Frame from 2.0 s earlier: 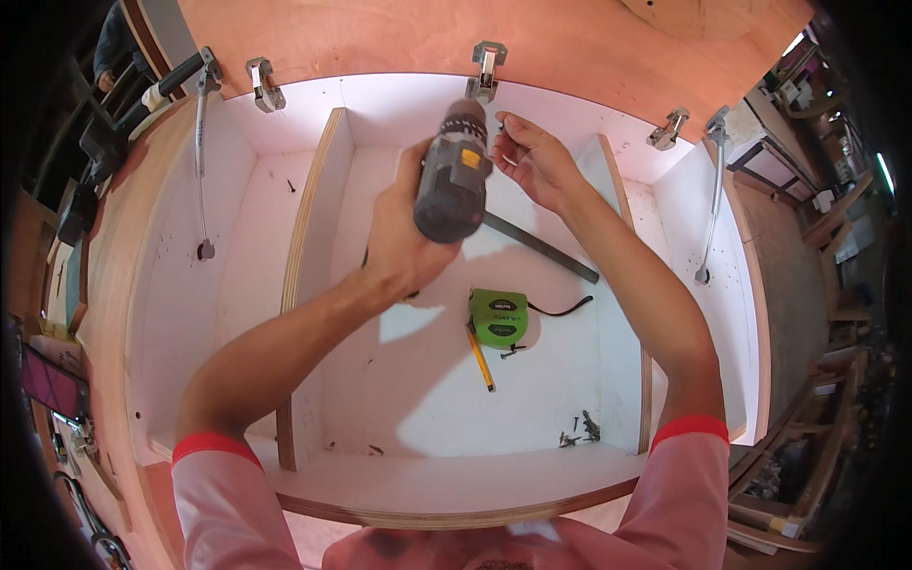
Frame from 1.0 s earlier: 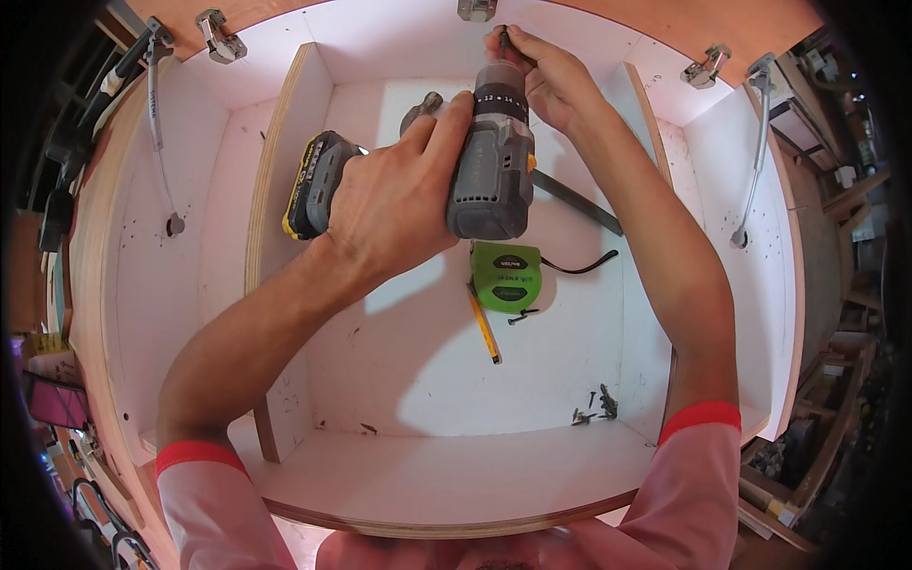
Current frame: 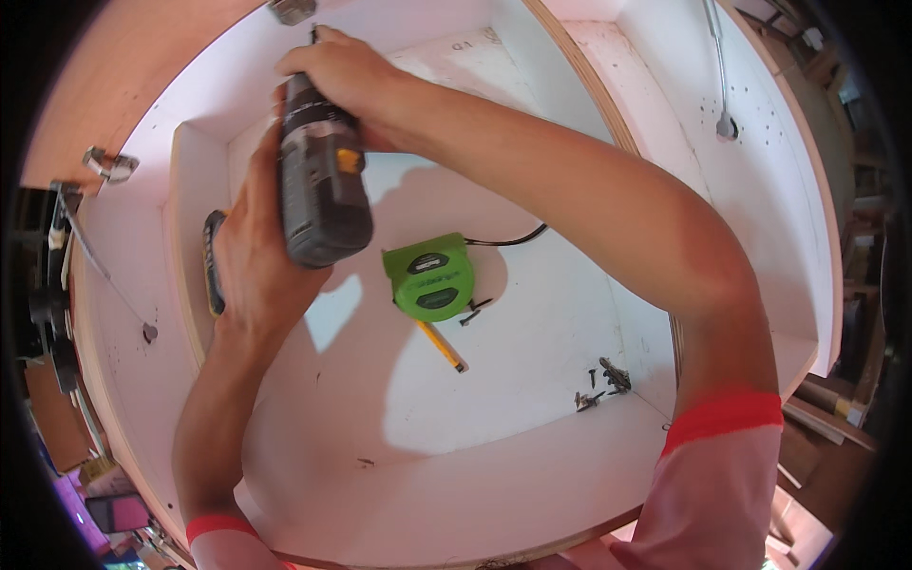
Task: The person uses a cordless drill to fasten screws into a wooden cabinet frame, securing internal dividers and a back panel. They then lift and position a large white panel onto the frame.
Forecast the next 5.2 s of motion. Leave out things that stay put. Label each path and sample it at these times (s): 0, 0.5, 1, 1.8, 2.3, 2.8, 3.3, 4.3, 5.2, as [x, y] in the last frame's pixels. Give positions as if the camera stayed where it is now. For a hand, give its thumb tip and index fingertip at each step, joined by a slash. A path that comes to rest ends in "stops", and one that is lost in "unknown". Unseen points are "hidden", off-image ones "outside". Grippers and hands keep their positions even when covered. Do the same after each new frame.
gray and yellow cordless drill: [319, 182] [264, 190] [262, 190] [307, 190] [344, 167] [357, 173] [352, 159] [358, 143] [320, 167]
small black screw: [314, 33] [290, 29] [298, 28] [312, 16] [314, 13] [302, 41] [299, 17] [302, 12] [269, 39]
left hand: [330, 212]/[281, 114] [285, 205]/[255, 123] [289, 204]/[257, 120] [330, 208]/[270, 111] [352, 211]/[279, 103] [344, 229]/[284, 127] [340, 209]/[283, 107] [343, 190]/[286, 93] [319, 214]/[256, 114]
right hand: [280, 74]/[289, 54] [234, 92]/[272, 53] [241, 87]/[295, 41] [267, 77]/[314, 24] [276, 68]/[322, 16] [283, 84]/[318, 45] [290, 64]/[301, 40] [291, 51]/[294, 34] [260, 72]/[269, 68]

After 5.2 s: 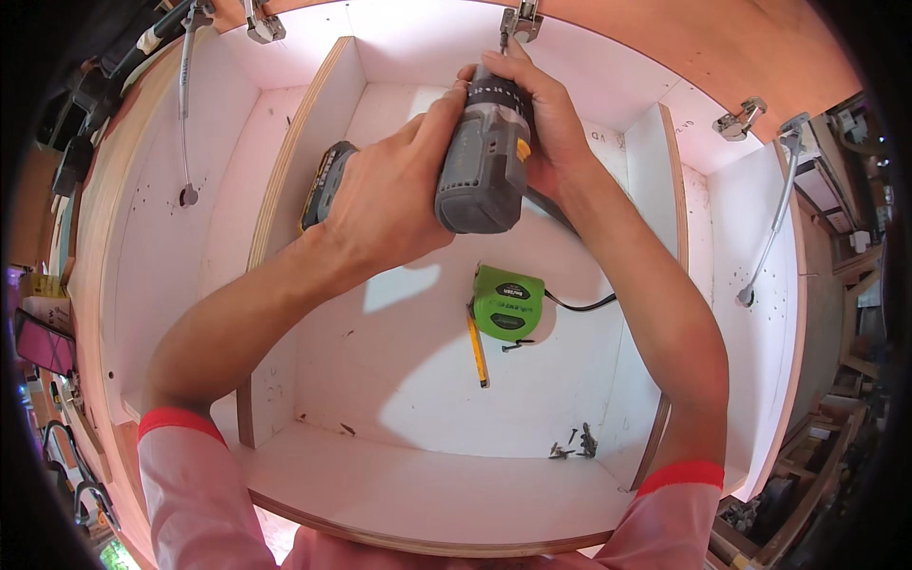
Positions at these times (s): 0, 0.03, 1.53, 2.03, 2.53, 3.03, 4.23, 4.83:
gray and yellow cordless drill: [480, 164] [480, 163] [485, 144] [491, 140] stops
left hand: [449, 197]/[464, 88] [451, 194]/[464, 83] [462, 178]/[462, 93] [468, 173]/[469, 90] [470, 166]/[470, 87] [475, 167]/[468, 88] [457, 175]/[449, 112] [448, 161]/[448, 106]
right hand: [489, 59]/[482, 56] [490, 56]/[477, 57] [466, 66]/[469, 74] [473, 66]/[477, 72] [475, 62]/[480, 70] [478, 66]/[480, 69] [469, 66]/[481, 67] [476, 64]/[483, 69]

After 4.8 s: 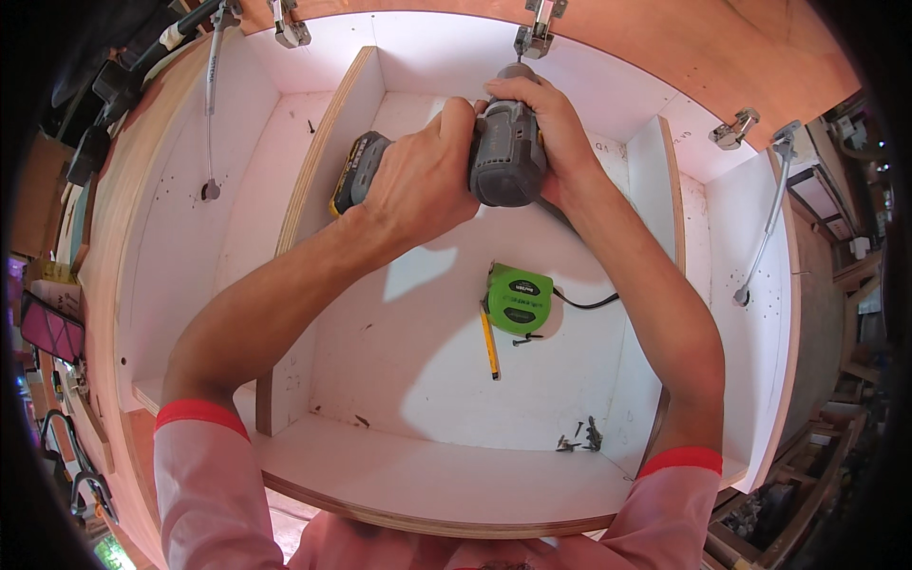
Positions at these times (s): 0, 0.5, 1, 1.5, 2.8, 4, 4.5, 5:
left hand: [465, 172]/[467, 121] [460, 173]/[469, 118] [470, 173]/[470, 127] [469, 188]/[469, 142] [473, 179]/[462, 128] [484, 169]/[479, 100] [489, 178]/[507, 92] [489, 179]/[511, 101]
right hand: [495, 83]/[500, 87] [496, 83]/[499, 87] [496, 87]/[498, 87] [493, 99]/[500, 88] [505, 77]/[495, 79] [508, 78]/[501, 73] [517, 84]/[501, 91] [527, 82]/[500, 98]

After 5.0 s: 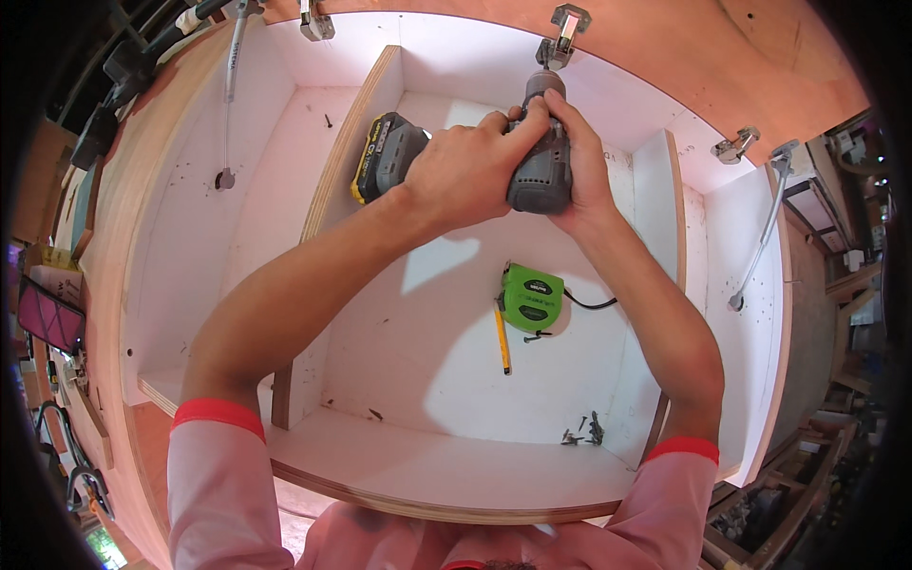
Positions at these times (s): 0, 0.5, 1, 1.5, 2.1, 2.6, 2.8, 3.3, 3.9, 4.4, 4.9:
gray and yellow cordless drill: [539, 161] [538, 150] [539, 150] [554, 162] [554, 160] [548, 157] [556, 159] [549, 171] [490, 107] [495, 107] [500, 126]
left hand: [507, 182]/[534, 110] [514, 180]/[529, 102] [514, 179]/[530, 96] [522, 195]/[550, 104] [524, 188]/[549, 101] [525, 184]/[546, 97] [525, 189]/[549, 102] [525, 197]/[549, 115] [501, 152]/[510, 82] [508, 154]/[509, 77] [499, 161]/[523, 90]
right hand: [551, 93]/[523, 107] [543, 80]/[524, 96] [541, 82]/[522, 97] [562, 94]/[544, 109] [562, 91]/[541, 106] [557, 89]/[539, 102] [560, 88]/[542, 102] [560, 96]/[540, 111] [578, 91]/[557, 120] [512, 127]/[518, 124] [571, 169]/[573, 163]

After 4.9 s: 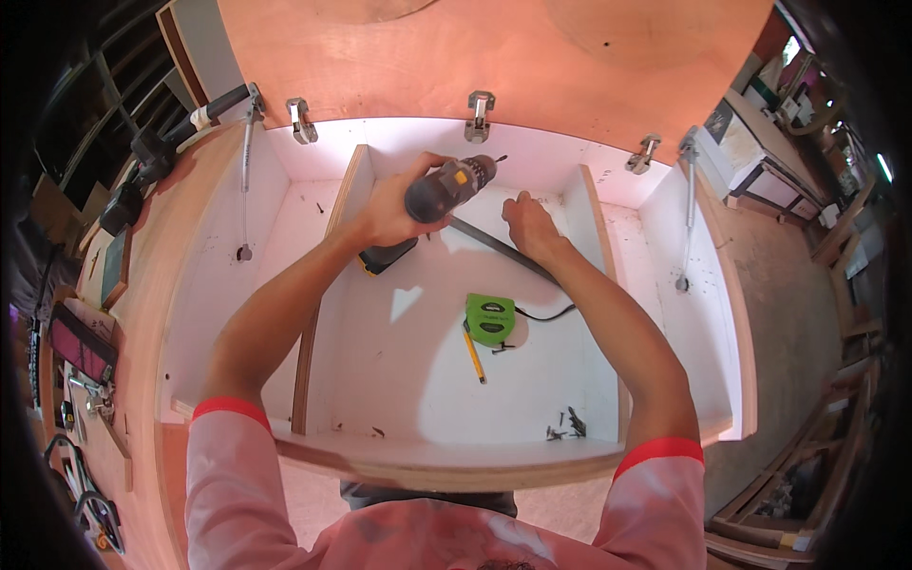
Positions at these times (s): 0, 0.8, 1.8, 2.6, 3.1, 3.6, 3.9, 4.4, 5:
gray and yellow cordless drill: [440, 194] [327, 257] [418, 305] stops
large white and wood hinged panel: [492, 50] [492, 50] [492, 50] outside outside outside outside outside [442, 1]
left hand: [445, 219]/[453, 165] [341, 275]/[329, 206] [294, 215]/[280, 191] [198, 222]/[191, 213] [197, 223]/[190, 215] [197, 215]/[192, 205] [202, 212]/[198, 197] [202, 211]/[198, 193] [199, 222]/[190, 205]
right hand: [513, 219]/[514, 213] [640, 330]/[642, 326] [643, 326]/[649, 318] unknown

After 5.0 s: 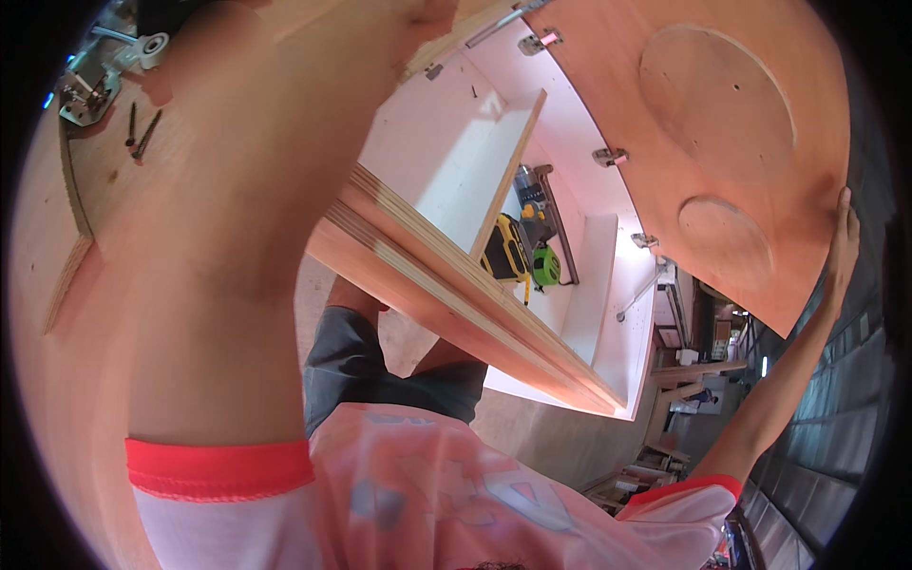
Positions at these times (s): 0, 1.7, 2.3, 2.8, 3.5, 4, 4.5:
large white and wood hinged panel: [712, 157] [634, 317] [599, 285] [619, 313] [520, 225] [510, 224] [507, 221]
left hand: [435, 4]/outside outside outside [466, 14]/outside [515, 41]/outside [511, 23]/outside [506, 26]/[505, 12]
right hand: [845, 192]/[847, 201] [769, 387]/[759, 372] [556, 394]/[580, 378] [603, 391]/[617, 387] [637, 258]/[646, 269] [643, 243]/[649, 245] [643, 241]/[646, 236]

